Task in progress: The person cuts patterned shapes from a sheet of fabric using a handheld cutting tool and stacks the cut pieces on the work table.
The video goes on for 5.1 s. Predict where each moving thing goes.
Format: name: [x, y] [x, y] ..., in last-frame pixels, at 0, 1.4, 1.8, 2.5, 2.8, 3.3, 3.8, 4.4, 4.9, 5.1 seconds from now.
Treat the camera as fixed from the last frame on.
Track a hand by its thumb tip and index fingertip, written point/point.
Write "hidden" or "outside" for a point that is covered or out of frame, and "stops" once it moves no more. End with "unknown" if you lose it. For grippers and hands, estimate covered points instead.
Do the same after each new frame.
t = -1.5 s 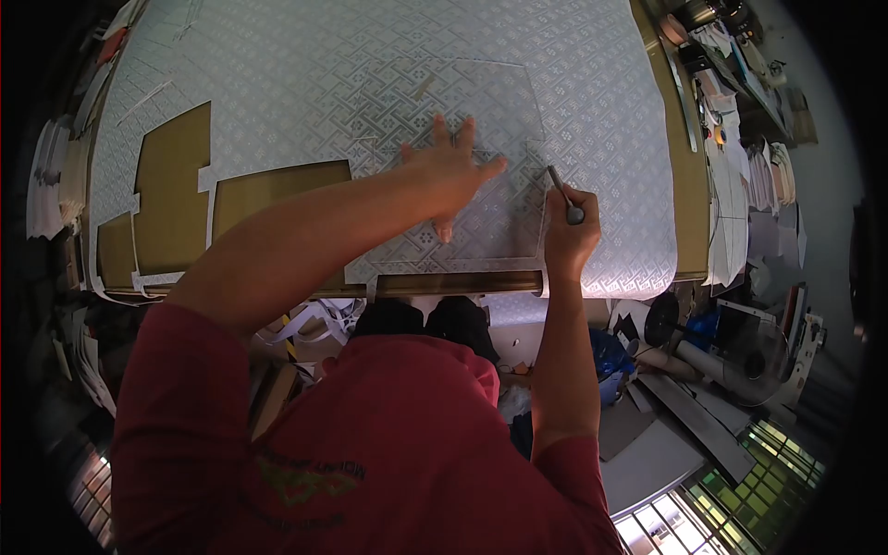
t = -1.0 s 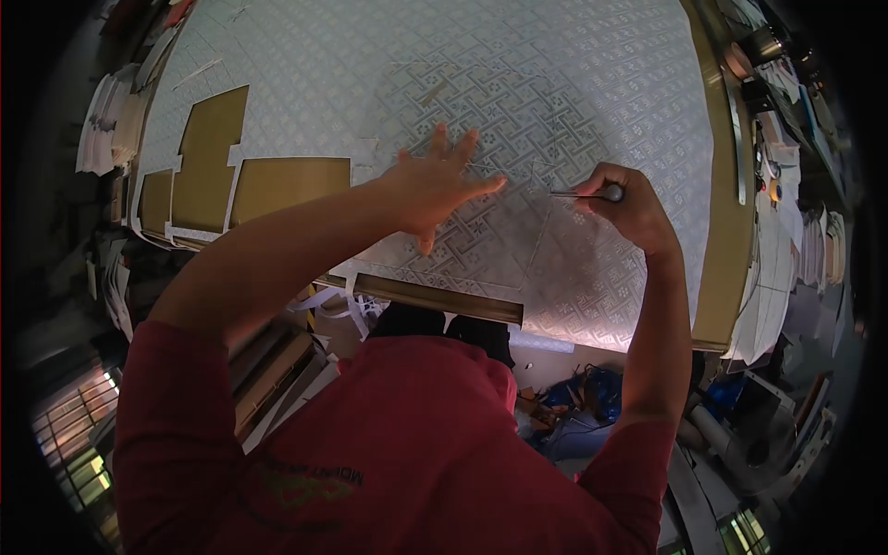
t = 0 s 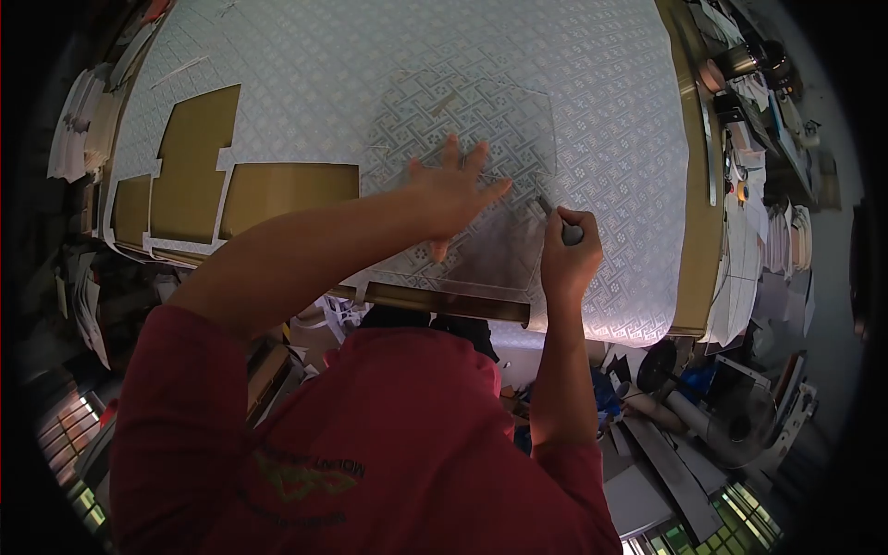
metal cutting knife with rounded handle: [558, 221] [589, 175] [585, 174] [584, 192] [583, 183] [576, 128] [573, 111] [491, 62] [421, 53] [413, 44]
left hand: [435, 254]/[507, 185] [437, 257]/[506, 187] [438, 256]/[507, 187] [435, 255]/[506, 185] [434, 252]/[506, 188] [438, 251]/[504, 185] [439, 251]/[504, 186] [473, 204]/[503, 185] stops
right hand: [554, 213]/[561, 213] [583, 181]/[584, 172] [582, 178]/[584, 172] [581, 187]/[582, 185] [577, 177]/[580, 178] [564, 125]/[572, 125] [562, 112]/[565, 109] [489, 72]/[490, 66] [416, 61]/[416, 54] [410, 47]/[408, 43]

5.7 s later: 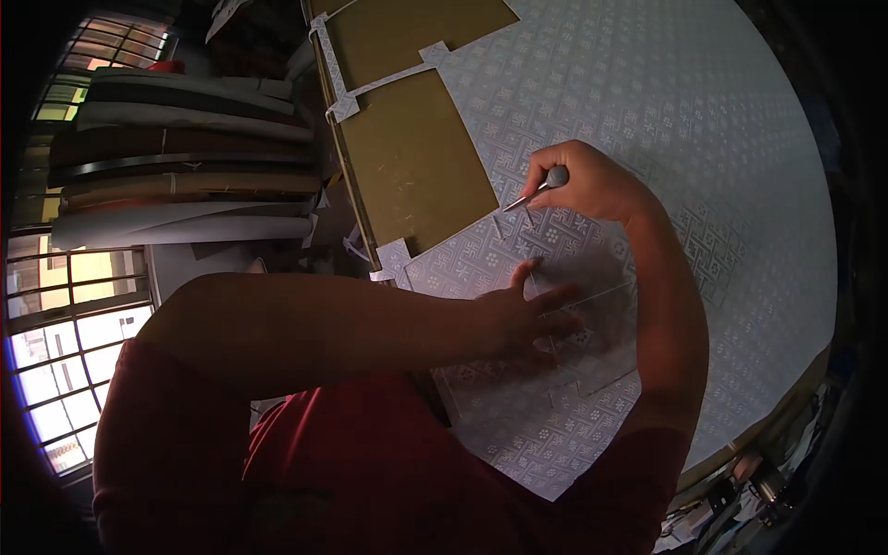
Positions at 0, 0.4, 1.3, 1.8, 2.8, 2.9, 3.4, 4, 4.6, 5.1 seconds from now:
metal cutting knife with rounded handle: [536, 191] [575, 246] [542, 228] [571, 231] [547, 235] [544, 243] [519, 247] [524, 221] [414, 242] [609, 267]
left hand: [540, 366]/[574, 342] [552, 361]/[576, 303] [535, 353]/[548, 341] [542, 362]/[570, 302] [558, 356]/[582, 317] [553, 357]/[568, 302] [530, 346]/[528, 317] [566, 355]/[572, 308] [555, 360]/[573, 306] [517, 348]/[553, 336]
right hand: [537, 208]/[537, 199] [557, 246]/[568, 242] [532, 227]/[542, 223] [563, 235]/[570, 225] [534, 238]/[537, 232] [529, 245]/[534, 242] [507, 245]/[517, 242] [516, 217]/[525, 211] [419, 259]/[412, 248] [600, 275]/[604, 260]

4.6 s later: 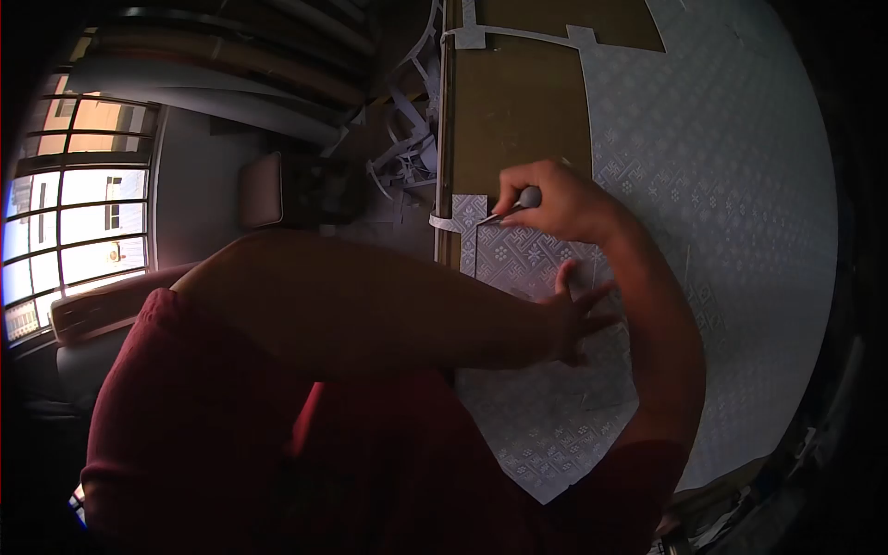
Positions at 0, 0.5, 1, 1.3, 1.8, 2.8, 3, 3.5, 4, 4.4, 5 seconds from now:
metal cutting knife with rounded handle: [511, 210] [671, 313] [545, 468] [498, 438] [503, 412] [716, 283] [656, 384] [505, 478] [505, 479] [504, 474] [522, 384]
clear plastic template: [583, 322] [583, 322] [583, 322] [570, 317] [587, 314] [738, 186] stops
notched white patterned fabric piece: hidden hidden [572, 312] [572, 312] [572, 312] [572, 312] [572, 312] [575, 312] [575, 312] [530, 316] [719, 45]
left hand: [577, 369]/[606, 325] [552, 347]/[584, 347] [442, 396]/[456, 406] [439, 337]/[456, 354] [473, 253]/[536, 235] [485, 277]/[496, 258] [488, 258]/[497, 247] [506, 269]/[528, 236] [518, 298]/[536, 288] [429, 289]/[467, 274] outside
right hand: [508, 228]/[506, 214] [663, 316]/[669, 304] [543, 468]/[547, 460] [494, 414]/[500, 418] [474, 355]/[501, 387] [683, 250]/[706, 260] [636, 349]/[657, 359] [504, 456]/[516, 466] [504, 455]/[517, 466] [499, 451]/[512, 464] [507, 340]/[523, 351]

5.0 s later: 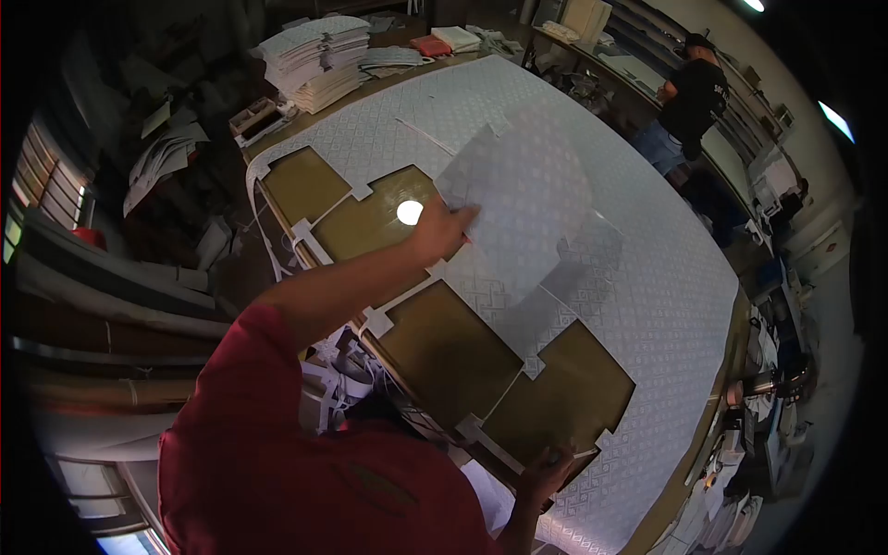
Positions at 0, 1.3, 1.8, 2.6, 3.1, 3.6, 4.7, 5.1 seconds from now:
metal cutting knife with rounded handle: [576, 456] [544, 527] [563, 508] hidden hidden [547, 480] [646, 535] [650, 530]
large white patterned fabric sheet: [590, 264] [590, 264] [590, 264] [590, 264] [590, 264] [590, 264] [563, 257] [563, 259]
notched white patterned fabric piece: [516, 201] [454, 124] stops
left hand: [474, 211]/[473, 203] [522, 507]/[544, 504] [529, 505]/[545, 503] outside [306, 360]/[327, 356] [456, 287]/[467, 259] [449, 257]/[435, 255] [455, 264]/[439, 262]
right hand: [547, 451]/[559, 446] [542, 524]/[548, 521] [557, 507]/[563, 506] [547, 459]/[550, 457] [516, 420]/[521, 414] [543, 470]/[556, 466] [649, 523]/[650, 529] [660, 480]/[664, 484]

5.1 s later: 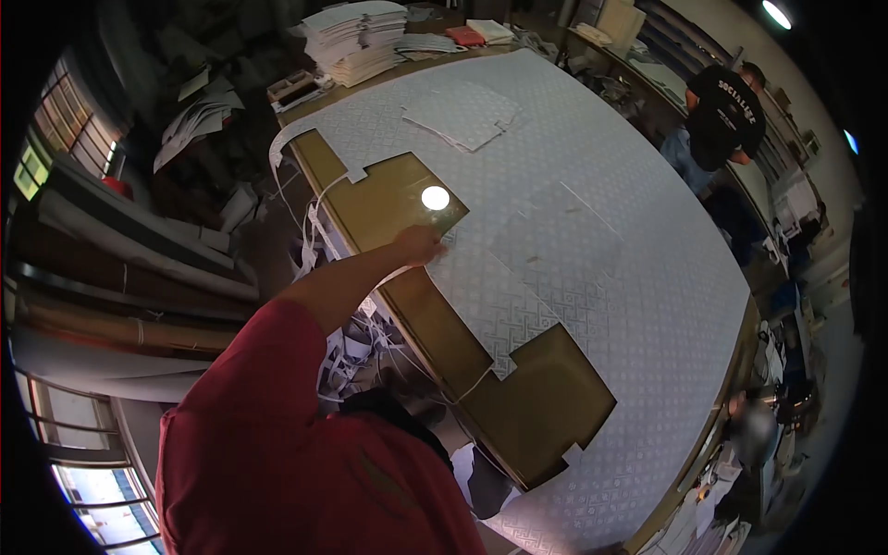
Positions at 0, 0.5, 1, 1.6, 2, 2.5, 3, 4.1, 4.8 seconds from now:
metal cutting knife with rounded handle: [621, 548] [627, 542] [633, 535] [583, 284] [518, 320] [531, 357] [533, 350] stops
clear plastic template: [558, 244] [558, 244] [558, 244] [549, 243] [511, 264] stops
large white patterned fabric sheet: [562, 257] [563, 262] [559, 265] [537, 215] stops
left hand: [446, 251]/[431, 249] [444, 254]/[427, 252] [437, 260]/[429, 240] [428, 268]/[450, 255] [487, 230]/[507, 207] [487, 238]/[508, 220] [483, 229]/[500, 210] stops
right hand: [640, 498]/[643, 502] [656, 503]/[661, 506] [649, 504]/[656, 506] [551, 287]/[571, 275] [478, 320]/[498, 310] [488, 344]/[517, 344] [490, 342]/[515, 337] stops

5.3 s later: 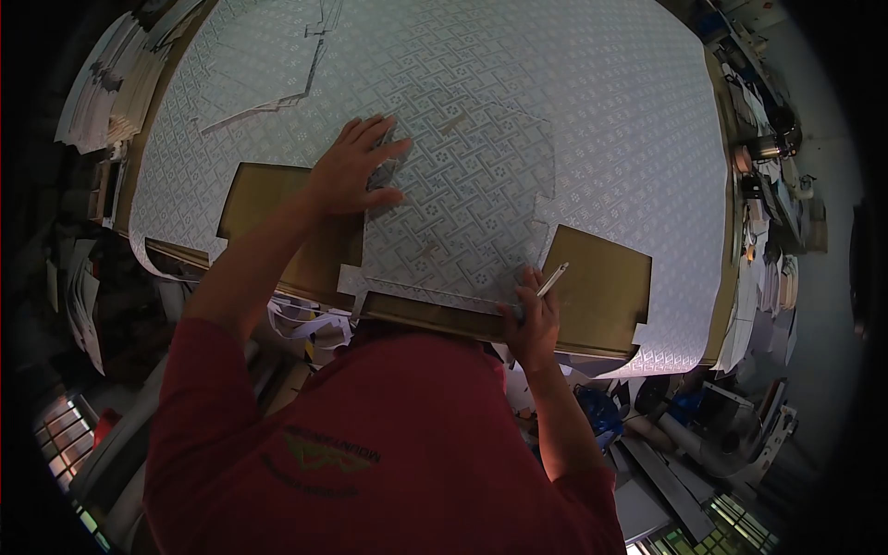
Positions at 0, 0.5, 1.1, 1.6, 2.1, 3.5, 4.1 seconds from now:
metal cutting knife with rounded handle: [545, 286] [547, 288] [547, 287] [547, 285] [547, 285] [548, 287] [557, 324]
clear plastic template: [455, 201] [450, 207] [454, 204] [453, 207] [457, 203] [463, 205] [473, 221]
left hand: [399, 196]/[404, 143] [401, 198]/[405, 142] [400, 196]/[405, 143] [401, 196]/[406, 142] [399, 197]/[405, 142] [461, 294]/[493, 195] [459, 285]/[493, 191]
right hand: [502, 306]/[518, 290] [502, 302]/[519, 289] [500, 302]/[520, 289] [499, 303]/[520, 288] [499, 304]/[521, 289] [503, 305]/[521, 292] [548, 330]/[549, 321]

